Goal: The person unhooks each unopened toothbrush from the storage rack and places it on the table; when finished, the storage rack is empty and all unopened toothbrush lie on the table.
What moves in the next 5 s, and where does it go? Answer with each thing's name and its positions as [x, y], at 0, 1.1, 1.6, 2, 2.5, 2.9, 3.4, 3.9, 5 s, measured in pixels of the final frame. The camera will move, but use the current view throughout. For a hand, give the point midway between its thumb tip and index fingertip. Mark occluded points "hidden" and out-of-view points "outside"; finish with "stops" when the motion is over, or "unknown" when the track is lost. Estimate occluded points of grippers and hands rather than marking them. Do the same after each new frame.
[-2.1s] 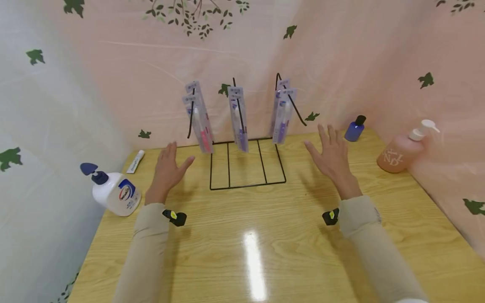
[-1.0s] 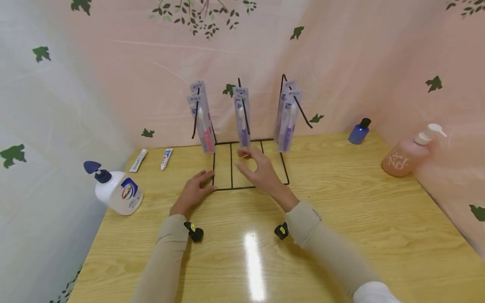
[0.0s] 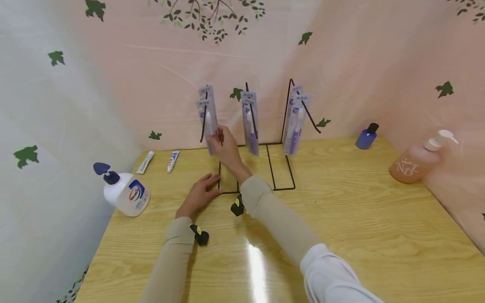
packaged pink toothbrush: [208, 127] [223, 152] [226, 169] [248, 194] [256, 222] [253, 227] [252, 231] stops
right hand: [212, 132] [229, 151] [233, 170] [249, 189] [253, 211] [252, 217] [248, 203] [221, 157] [213, 114]

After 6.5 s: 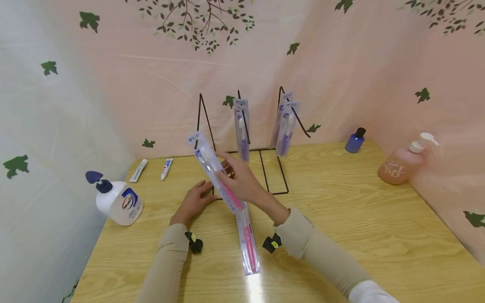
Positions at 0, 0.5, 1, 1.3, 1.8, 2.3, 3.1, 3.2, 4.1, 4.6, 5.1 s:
packaged pink toothbrush: [217, 173] [224, 187] [265, 212] [267, 226] [265, 238] [264, 242] stops
packaged purple toothbrush: [242, 131] [242, 131] [242, 131] [242, 131] [242, 131] [242, 131] [242, 131] [242, 131] [241, 142] [255, 166] [264, 184]
right hand: [215, 162] [223, 177] [263, 196] [266, 208] [263, 220] [263, 223] [258, 162] [256, 152] [248, 132] [258, 150] [268, 168]

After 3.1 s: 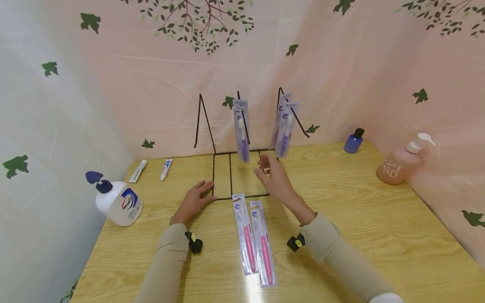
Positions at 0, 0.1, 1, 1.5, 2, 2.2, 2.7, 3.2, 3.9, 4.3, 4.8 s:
packaged purple toothbrush: [242, 132] [242, 132] [241, 143] [254, 166] [263, 184] [274, 193] [283, 236] [283, 248] stops
right hand: [257, 162] [255, 152] [248, 132] [258, 150] [268, 167] [278, 176] [283, 211] [282, 222] [261, 160] [251, 131] [248, 126]

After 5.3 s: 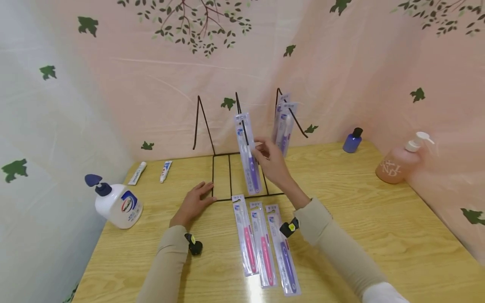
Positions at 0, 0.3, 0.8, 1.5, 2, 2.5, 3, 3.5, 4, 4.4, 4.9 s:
packaged purple toothbrush: [249, 154] [255, 171] [269, 192] [301, 234] [302, 243] stops
packaged purple toothbrush: [286, 130] [286, 130] [286, 130] [286, 130] [286, 130] [286, 130] [286, 130] [288, 143] [304, 167] [316, 185] [320, 230]
right hand: [253, 145] [258, 161] [274, 182] [300, 216] [302, 226] [302, 174] [291, 129] [296, 132] [311, 157] [323, 174] [321, 211]

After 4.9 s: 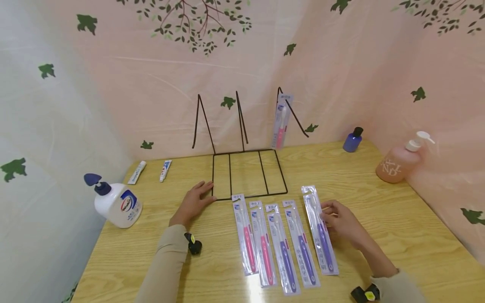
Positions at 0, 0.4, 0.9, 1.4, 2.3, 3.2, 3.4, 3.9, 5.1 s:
packaged purple toothbrush: [320, 230] [321, 240] [321, 242] stops
packaged pink toothbrush: [282, 121] [282, 121] [282, 121] [282, 121] [283, 123] [297, 147] [302, 153] [313, 171] [341, 226]
right hand: [321, 210] [320, 221] [322, 219] [308, 158] [287, 120] [302, 137] [306, 144] [317, 159] [340, 206]

